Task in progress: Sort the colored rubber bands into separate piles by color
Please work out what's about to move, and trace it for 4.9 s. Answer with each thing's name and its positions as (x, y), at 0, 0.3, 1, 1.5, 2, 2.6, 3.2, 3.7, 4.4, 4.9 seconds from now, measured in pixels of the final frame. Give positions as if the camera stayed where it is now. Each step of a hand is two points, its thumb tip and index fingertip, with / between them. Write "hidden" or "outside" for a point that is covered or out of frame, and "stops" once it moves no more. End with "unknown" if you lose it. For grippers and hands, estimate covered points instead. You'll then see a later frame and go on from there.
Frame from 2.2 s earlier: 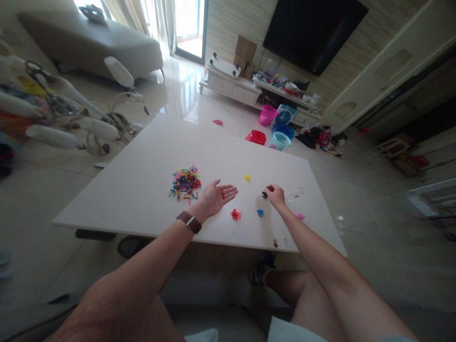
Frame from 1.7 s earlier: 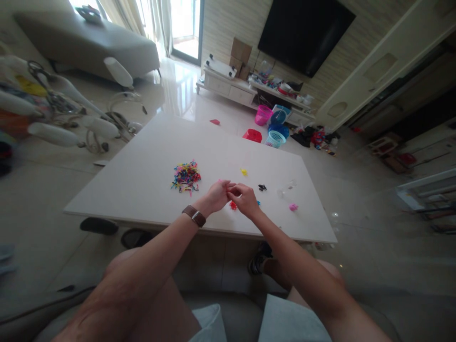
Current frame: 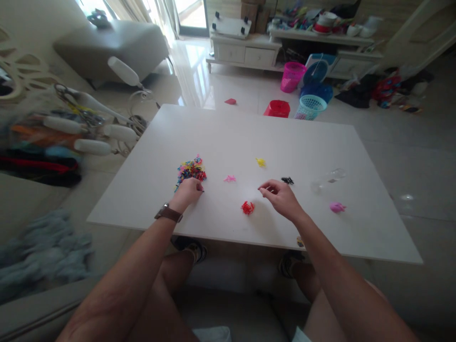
blue rubber band: hidden hidden hidden (237, 189) (254, 193) (258, 193) (283, 203) hidden hidden hidden
left hand: (199, 194)/(202, 193) (197, 190)/(200, 188) (201, 188)/(202, 184) (239, 194)/(236, 188) (258, 197)/(255, 190) (257, 195)/(255, 190) (238, 189)/(238, 189) (208, 181)/(209, 181) (202, 191)/(202, 191) (232, 184)/(227, 185)
right hand: (261, 190)/(260, 192) (267, 191)/(265, 194) (266, 197)/(264, 201) (256, 203)/(254, 201) (257, 197)/(252, 195) (262, 195)/(260, 198) (287, 202)/(286, 204) (280, 197)/(276, 195) (275, 198)/(272, 198) (268, 198)/(267, 200)

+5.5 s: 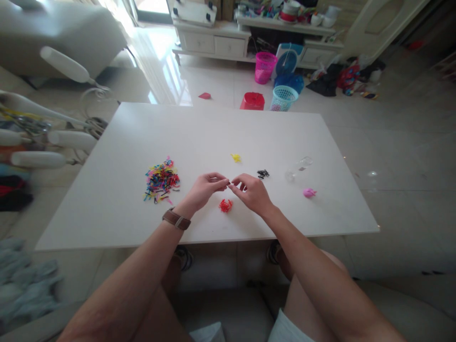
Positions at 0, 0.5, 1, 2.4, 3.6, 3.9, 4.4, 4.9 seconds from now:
black rubber band: (229, 183) (231, 184) (230, 185) (261, 172) hidden hidden hidden hidden
red rubber band: hidden hidden hidden hidden (174, 184) (212, 188) (221, 198) (229, 202)
left hand: (231, 181)/(227, 182) (233, 182)/(229, 185) (231, 183)/(227, 186) (160, 189)/(162, 187) (175, 184)/(174, 184) (213, 189)/(211, 189) (218, 199)/(219, 199) (212, 201)/(214, 202)
right hand: (230, 187)/(232, 188) (232, 185)/(232, 188) (233, 187)/(234, 190) (263, 172)/(262, 176) (249, 180)/(248, 184) (224, 194)/(222, 191) (225, 196)/(223, 199) (231, 202)/(230, 204)

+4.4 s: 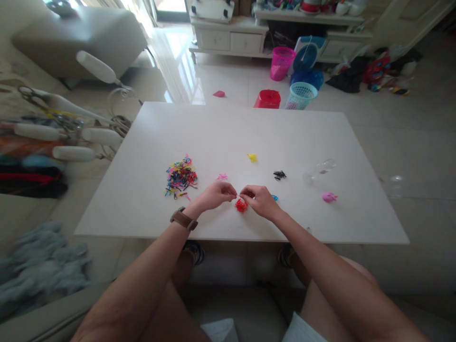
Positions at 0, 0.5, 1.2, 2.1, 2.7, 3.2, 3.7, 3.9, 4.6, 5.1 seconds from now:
pink rubber band: hidden hidden hidden hidden (241, 190) (242, 191) (236, 183) (220, 177) hidden hidden
left hand: (235, 198)/(236, 198) (228, 200)/(230, 201) (219, 200)/(221, 196) (186, 195)/(188, 195) (242, 192)/(238, 193) (242, 192)/(240, 194) (232, 185)/(231, 188) (218, 178)/(219, 179) (192, 171)/(192, 168) (183, 189)/(186, 183)
right hand: (241, 196)/(240, 199) (247, 201)/(245, 204) (249, 199)/(246, 199) (253, 199)/(251, 200) (244, 192)/(242, 193) (246, 191)/(243, 194) (247, 189)/(246, 193) (250, 189)/(248, 192) (257, 190)/(256, 194) (251, 192)/(250, 197)

